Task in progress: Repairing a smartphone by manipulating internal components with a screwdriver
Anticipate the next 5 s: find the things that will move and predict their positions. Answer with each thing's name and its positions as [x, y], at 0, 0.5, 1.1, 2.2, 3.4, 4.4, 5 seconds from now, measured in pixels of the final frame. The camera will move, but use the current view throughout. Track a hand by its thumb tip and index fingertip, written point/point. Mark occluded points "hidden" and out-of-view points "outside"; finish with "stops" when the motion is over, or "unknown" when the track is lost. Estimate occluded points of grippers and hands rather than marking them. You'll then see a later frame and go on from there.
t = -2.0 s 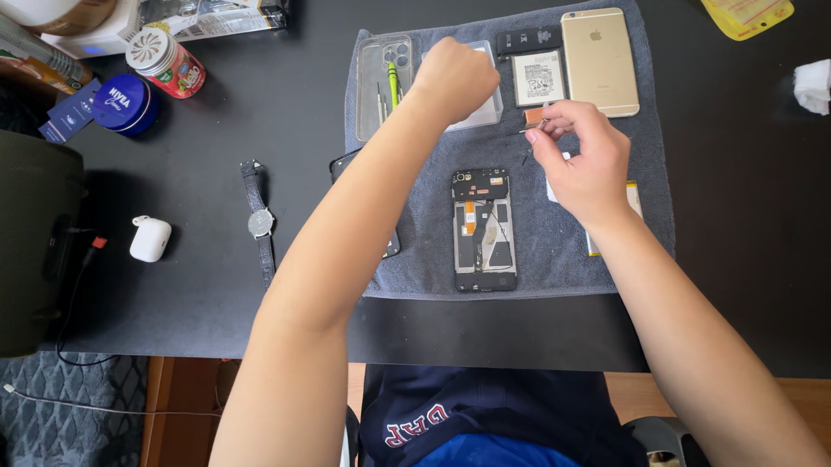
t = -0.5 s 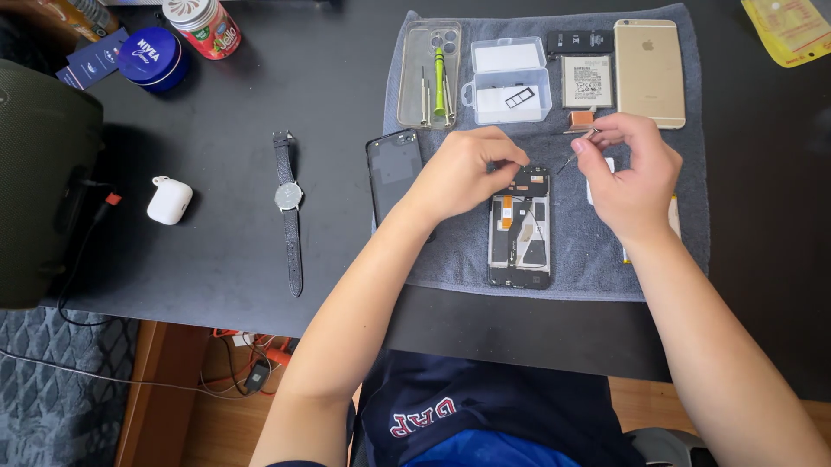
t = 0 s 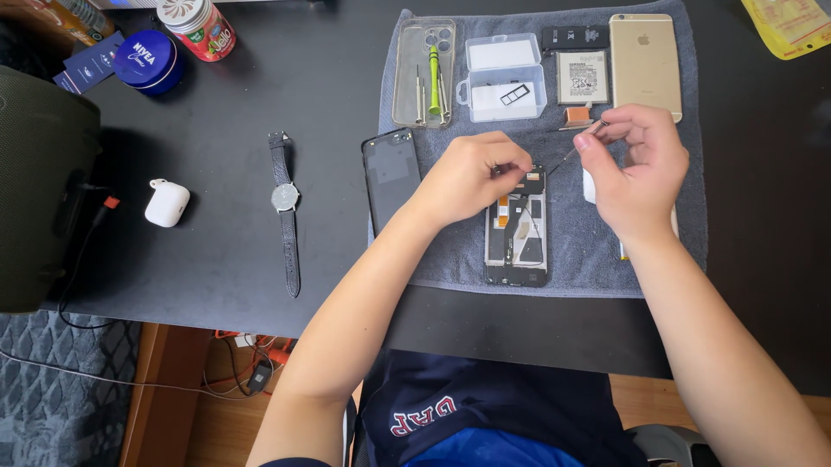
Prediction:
small silver screwdriver: [576, 147] [579, 144] [565, 150] [556, 157] [561, 164] [581, 155] [583, 147]
left hand: [516, 170]/[525, 175] [513, 180]/[520, 158] [513, 183]/[548, 151] [523, 190]/[547, 154] [525, 188]/[546, 153] [551, 193]/[541, 195] [544, 178]/[540, 173]
right hand: [581, 134]/[606, 119] [584, 132]/[613, 117] [567, 146]/[590, 132] [559, 152]/[574, 148] [570, 145]/[578, 145] [591, 133]/[604, 131] [600, 126]/[625, 127]

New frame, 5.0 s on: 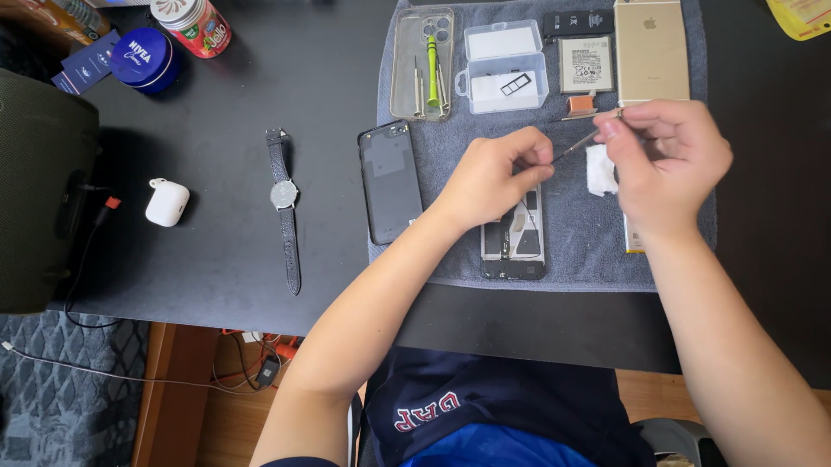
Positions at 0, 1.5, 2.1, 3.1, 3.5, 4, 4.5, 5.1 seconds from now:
small silver screwdriver: [587, 139] [602, 135] [603, 135] [553, 156] stops
left hand: [546, 172]/[543, 167] [562, 173]/[555, 167] [554, 164]/[553, 157] [531, 177]/[536, 174] [513, 172]/[541, 162] [491, 155]/[517, 146] [475, 152]/[491, 146] [475, 155]/[489, 151]
right hand: [604, 117]/[630, 117] [624, 109]/[649, 111] [635, 110]/[651, 102] [564, 143]/[566, 143] [557, 149]/[564, 141] [557, 147]/[562, 141] [558, 148]/[564, 144] [558, 148]/[569, 144]

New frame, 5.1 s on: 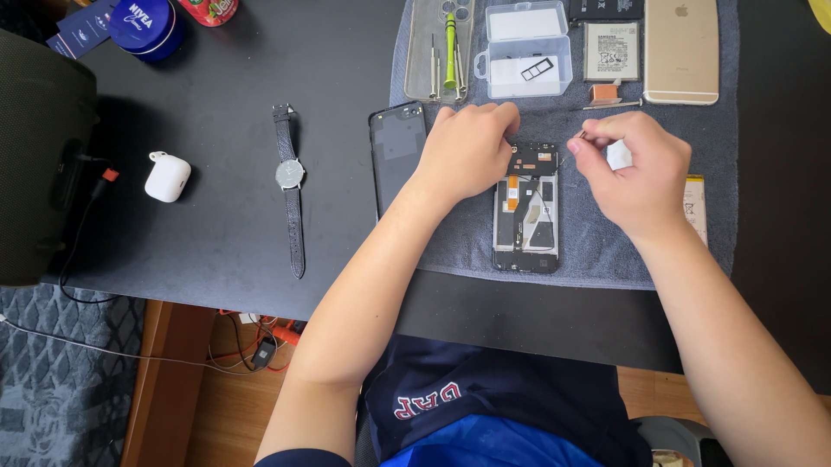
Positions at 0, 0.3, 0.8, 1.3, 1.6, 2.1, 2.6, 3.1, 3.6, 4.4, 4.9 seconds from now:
small silver screwdriver: [574, 143] [574, 143] [574, 145] [572, 149] [573, 146] [571, 145] [571, 144] [573, 142] [596, 136] stops
left hand: [490, 141]/[504, 137] [489, 139]/[505, 137] [490, 141]/[505, 139] [491, 141]/[505, 139] [489, 142]/[503, 139] [490, 141]/[504, 139] [492, 142]/[505, 138] [528, 170]/[527, 144] [497, 73]/[506, 73] [489, 63]/[515, 66] [488, 57]/[506, 63]
right hand: [578, 137]/[591, 133] [577, 137]/[587, 133] [574, 138]/[592, 130] [581, 135]/[593, 132] [576, 136]/[597, 132] [575, 138]/[590, 130] [575, 141]/[589, 129] [575, 137]/[588, 123] [600, 124]/[618, 109] stops

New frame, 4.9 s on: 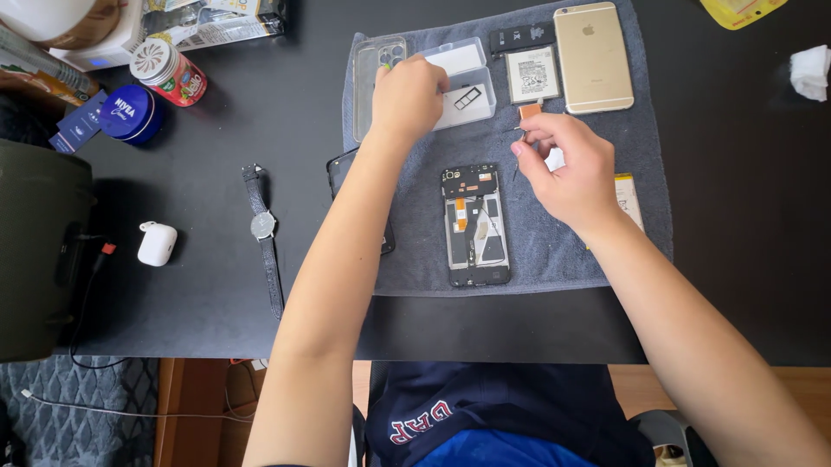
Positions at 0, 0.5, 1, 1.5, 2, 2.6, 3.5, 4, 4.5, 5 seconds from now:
small silver screwdriver: [519, 152] [521, 154] [521, 151] [523, 150] [510, 155] [515, 159] [480, 132] stops
left hand: [425, 93]/[443, 95] [416, 95]/[431, 106] [452, 84]/[451, 101] [453, 86]/[444, 82] [425, 159]/[415, 165] [425, 155]/[428, 158] [428, 170]/[427, 165] [435, 173]/[441, 167] [443, 164]/[437, 161] [445, 162]/[441, 159]
right hand: [519, 144]/[525, 128] [518, 145]/[524, 129] [520, 144]/[526, 128] [523, 142]/[530, 125] [508, 146]/[516, 133] [520, 145]/[527, 131] [480, 118]/[497, 105] [479, 120]/[497, 108] [493, 115]/[514, 104] [493, 116]/[514, 108]

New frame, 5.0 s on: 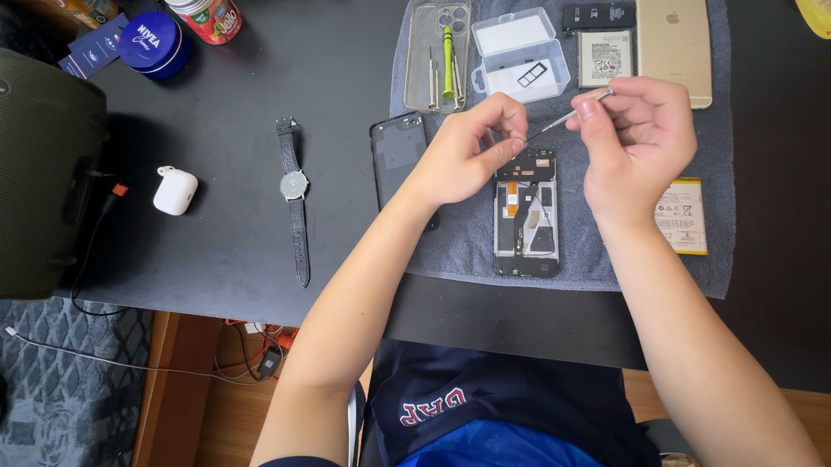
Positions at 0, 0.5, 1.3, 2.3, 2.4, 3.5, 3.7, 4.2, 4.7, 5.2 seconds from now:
small silver screwdriver: [570, 117] [578, 111] [522, 141] [516, 147] [515, 148] [524, 143] [524, 143] [526, 141] [530, 138] [541, 134]
left hand: [519, 142]/[517, 138] [521, 141]/[519, 136] [499, 180]/[518, 150] [494, 178]/[513, 152] [496, 178]/[515, 153] [473, 166]/[480, 159] [480, 179]/[485, 174] [486, 179]/[489, 177] [491, 176]/[492, 175] [477, 181]/[486, 175]
right hand: [586, 97]/[616, 91] [595, 95]/[625, 98] [527, 131]/[535, 120] [520, 135]/[527, 126] [519, 136]/[527, 127] [527, 134]/[537, 125] [528, 132]/[538, 125] [529, 131]/[541, 124] [533, 129]/[545, 122] [543, 123]/[555, 116]

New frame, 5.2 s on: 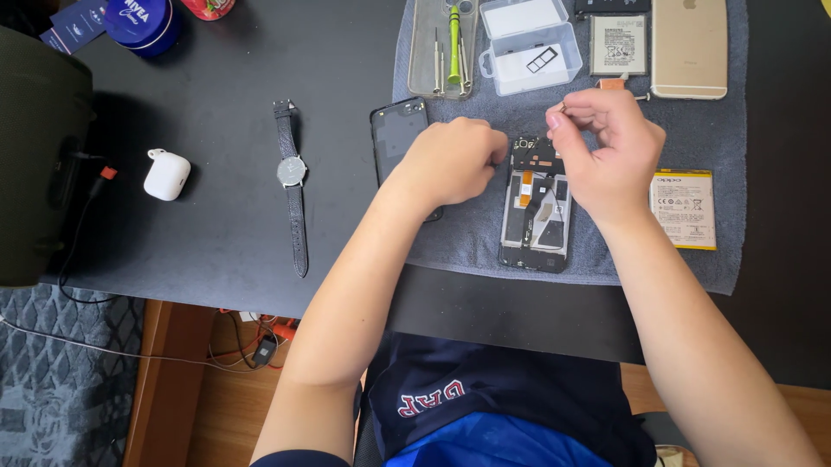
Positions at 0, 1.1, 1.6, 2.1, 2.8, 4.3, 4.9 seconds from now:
small silver screwdriver: [553, 122] [556, 119] [555, 120] [560, 118] [583, 110] [592, 106] [593, 103]
left hand: [484, 171]/[493, 164] [489, 159]/[495, 170] [493, 165]/[492, 161] [498, 149]/[503, 146] [518, 140]/[537, 135] [528, 134]/[545, 126] [533, 137]/[544, 129]
right hand: [556, 111]/[569, 103] [558, 110]/[573, 102] [559, 108]/[573, 103] [561, 108]/[578, 101] [597, 90]/[625, 84] [610, 85]/[643, 83] [609, 81]/[639, 79]

